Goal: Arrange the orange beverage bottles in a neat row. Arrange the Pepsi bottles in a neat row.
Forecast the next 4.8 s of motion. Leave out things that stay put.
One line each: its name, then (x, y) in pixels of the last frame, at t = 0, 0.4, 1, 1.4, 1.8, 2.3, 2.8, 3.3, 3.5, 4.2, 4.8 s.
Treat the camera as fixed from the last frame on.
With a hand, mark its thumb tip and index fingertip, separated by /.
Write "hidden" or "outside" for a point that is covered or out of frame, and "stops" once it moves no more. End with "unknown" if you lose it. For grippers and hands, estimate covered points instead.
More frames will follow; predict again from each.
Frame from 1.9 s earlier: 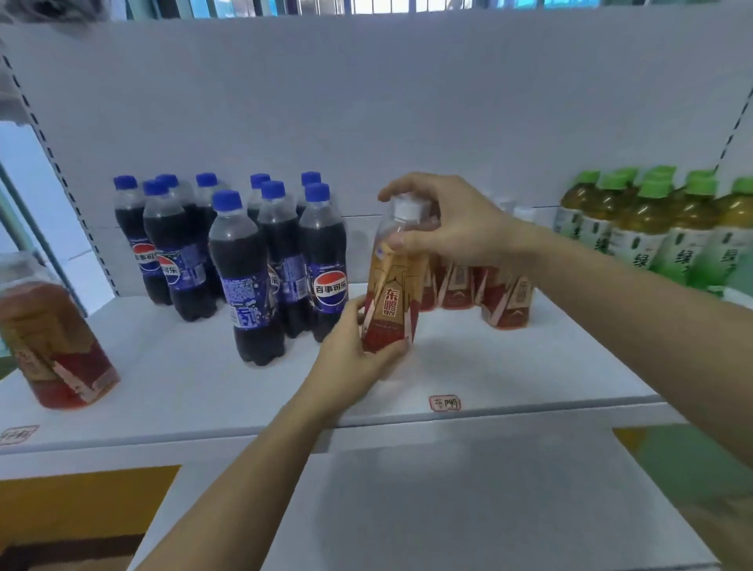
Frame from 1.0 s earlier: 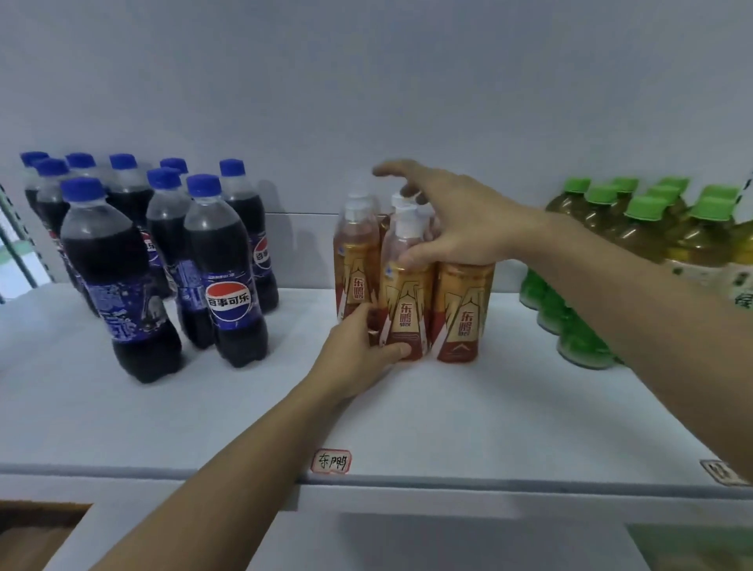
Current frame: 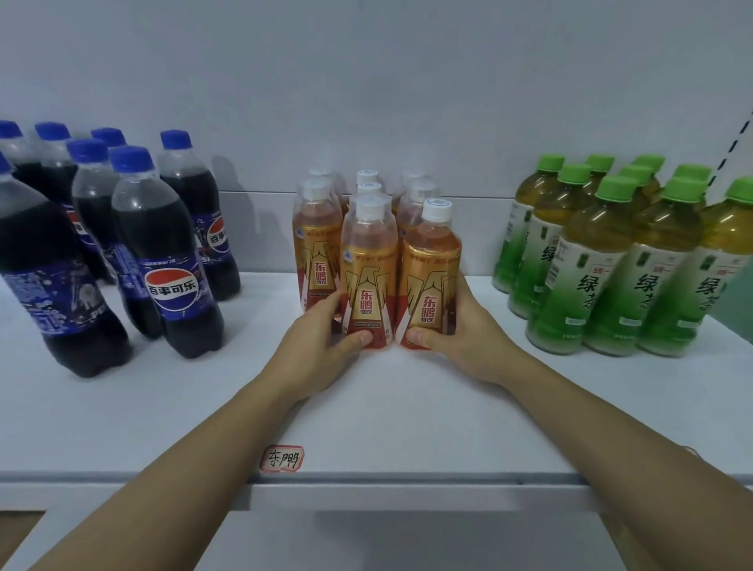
orange drink bottle: outside outside outside outside outside (97, 333) (299, 270) (311, 275) stops
left hand: (370, 331)/(362, 291) (363, 338)/(348, 302) (3, 442)/(39, 411) outside outside (137, 405)/(121, 294) (318, 315)/(306, 272) (323, 331)/(308, 277) (318, 338)/(311, 281) (316, 355)/(306, 316) (8, 439)/(70, 388)
right hand: (407, 337)/(429, 266) (429, 306)/(473, 248) outside outside outside (107, 263)/(124, 181) (266, 251)/(260, 187) (468, 230)/(484, 207) (468, 248)/(460, 237) (422, 275)/(474, 221) (33, 317)/(21, 280)

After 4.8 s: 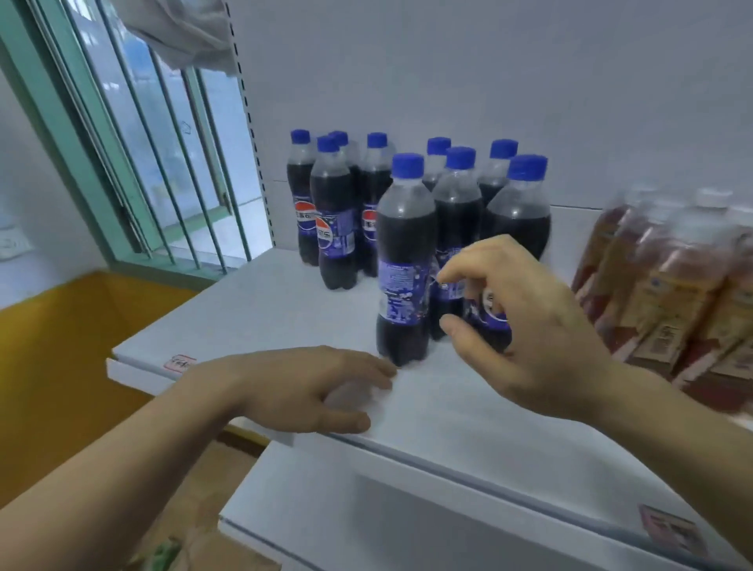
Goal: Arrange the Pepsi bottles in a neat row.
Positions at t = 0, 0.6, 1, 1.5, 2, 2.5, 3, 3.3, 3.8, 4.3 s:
Pepsi bottle: (302, 198) (302, 198) (302, 198) (307, 193) (329, 198) (328, 198) (324, 198) (323, 199) (321, 199) hidden
Pepsi bottle: (347, 157) (347, 157) (347, 157) (347, 157) (347, 157) (310, 195) (287, 186) stops
Pepsi bottle: (334, 215) (334, 215) (334, 215) (334, 215) (334, 215) (334, 215) (334, 215) (334, 215) (324, 212) (286, 208)
left hand: (373, 412)/(399, 374) (274, 305)/(296, 295) (268, 307)/(291, 295) (319, 253)/(310, 227) (318, 257)/(313, 227) (318, 257)/(313, 226) (317, 257)/(312, 226) (315, 256)/(312, 226) (310, 255)/(305, 225) (294, 279)/(293, 249)
right hand: (447, 313)/(445, 277) (289, 281)/(296, 257) (286, 256)/(286, 236) (272, 132)/(285, 121) (297, 123)/(314, 122) (325, 150)/(334, 151) (366, 136)/(382, 134) (372, 146)/(383, 147) (304, 153)/(331, 157) (260, 147)/(266, 151)

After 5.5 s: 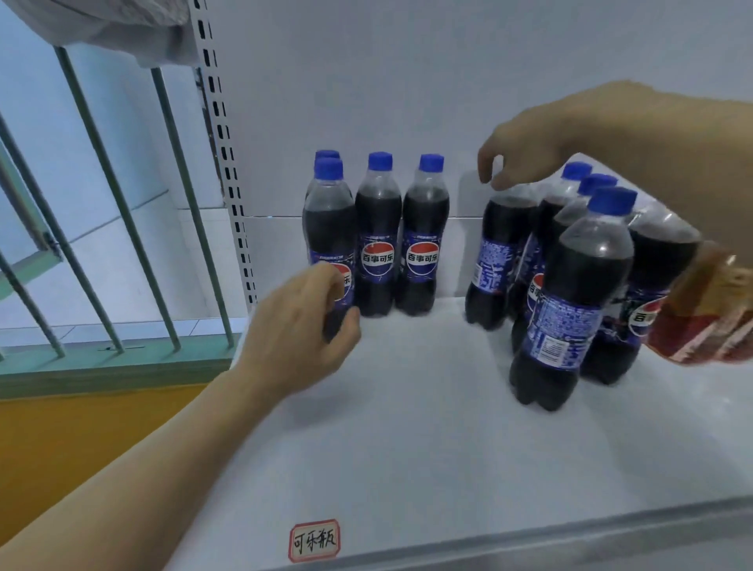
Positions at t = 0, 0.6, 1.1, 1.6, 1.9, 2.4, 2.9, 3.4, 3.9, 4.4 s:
Pepsi bottle: (500, 247) (431, 249) (399, 249) (410, 250) (392, 250) (390, 248) (392, 261) stops
Pepsi bottle: (573, 300) (573, 300) (573, 300) (573, 300) (573, 300) (573, 300) (578, 300) (530, 242) (466, 245) (448, 249)
left hand: (353, 308)/(333, 298) (444, 341)/(395, 316) (407, 331)/(371, 328) (413, 343)/(413, 344) (404, 337)/(406, 331) (399, 340)/(403, 330) (542, 396)/(501, 340) (564, 365)/(501, 310) (487, 342)/(439, 326) (482, 356)/(474, 343)
right hand: (496, 186)/(492, 183) (408, 149)/(422, 159) (380, 147)/(413, 163) (383, 166)/(412, 179) (369, 172)/(401, 187) (383, 138)/(411, 151) (615, 236)/(589, 225) (566, 127)/(561, 137) (467, 146)/(485, 158) (439, 165)/(469, 179)

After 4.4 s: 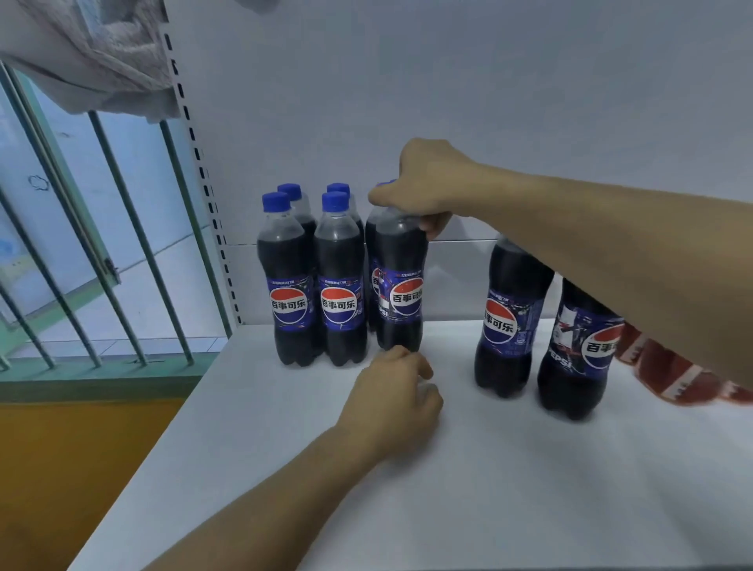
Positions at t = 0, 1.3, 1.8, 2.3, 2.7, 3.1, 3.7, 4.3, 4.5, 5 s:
Pepsi bottle: (401, 273) (386, 280) stops
Pepsi bottle: (513, 306) (505, 295) (312, 287) (284, 297) (277, 301) (276, 302) (276, 302) (276, 302) (276, 302) (285, 302)
Pepsi bottle: (586, 336) (586, 336) (586, 336) (586, 336) (586, 336) (586, 336) (593, 311) (550, 321) (450, 310) (333, 301)
left hand: (432, 382)/(430, 369) (512, 390)/(486, 336) (343, 385)/(302, 339) (317, 381)/(279, 342) (315, 383)/(275, 346) (306, 395)/(257, 392) (593, 395)/(527, 325) (504, 391)/(493, 339) (421, 384)/(416, 334) (275, 354)/(257, 326)
right hand: (380, 194)/(408, 205) (486, 221)/(500, 217) (276, 201)/(284, 180) (249, 224)/(254, 206) (240, 230)/(242, 211) (266, 243)/(264, 191) (664, 337)/(676, 329) (580, 316)/(603, 262) (467, 289)/(495, 229) (304, 269)/(335, 215)

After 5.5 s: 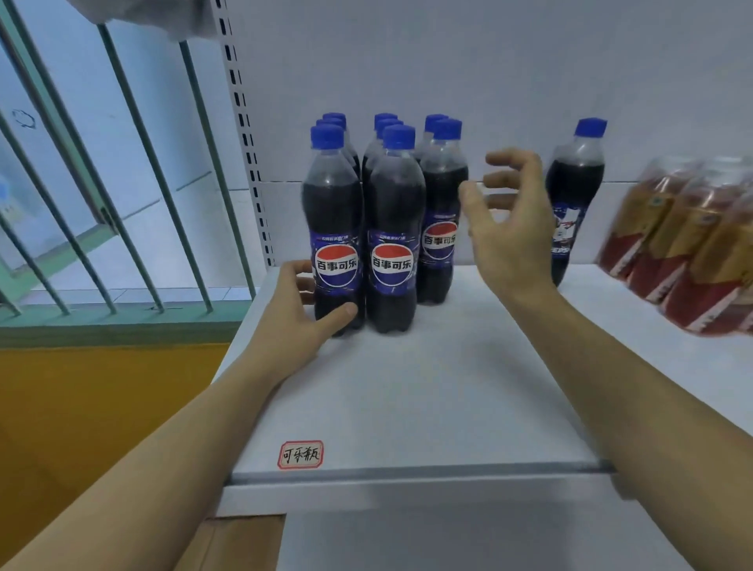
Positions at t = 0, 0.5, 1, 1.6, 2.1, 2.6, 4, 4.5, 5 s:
Pepsi bottle: (440, 214) (440, 214) (440, 214) (440, 214) (440, 214) hidden (429, 170) (432, 165) (435, 165)
Pepsi bottle: (571, 200) (553, 218) (463, 239) (467, 235) (478, 232) (459, 220) (450, 239) (454, 239) (455, 235)
left hand: (353, 306)/(319, 265) (358, 311)/(325, 268) (355, 314)/(325, 270) (444, 330)/(437, 323) (498, 354)/(496, 327) (481, 331)/(482, 310) (310, 224)/(338, 243) (310, 225)/(337, 247) (316, 230)/(347, 250)
right hand: (464, 182)/(491, 159) (508, 246)/(553, 210) (446, 292)/(462, 230) (485, 151)/(472, 114) (442, 152)/(452, 154) (420, 119)/(459, 127) (459, 209)/(434, 226) (455, 219)/(432, 241) (462, 216)/(432, 238)

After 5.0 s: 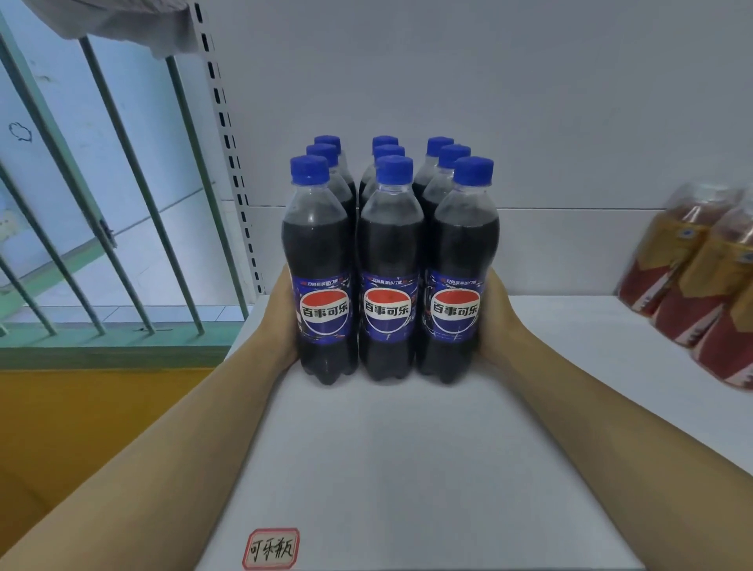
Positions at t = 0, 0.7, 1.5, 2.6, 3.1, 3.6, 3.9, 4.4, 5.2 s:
left hand: (305, 262)/(338, 287) (370, 368)/(338, 300) (369, 344)/(331, 291) (363, 363)/(329, 305) (362, 368)/(329, 314) (359, 426)/(340, 400) (642, 431)/(604, 360) (744, 263)/outside (726, 241)/outside
right hand: (467, 248)/(433, 272) (396, 349)/(446, 274) (416, 343)/(450, 277) (415, 344)/(448, 284) (413, 352)/(449, 284) (510, 406)/(500, 323) outside/(729, 270) outside outside

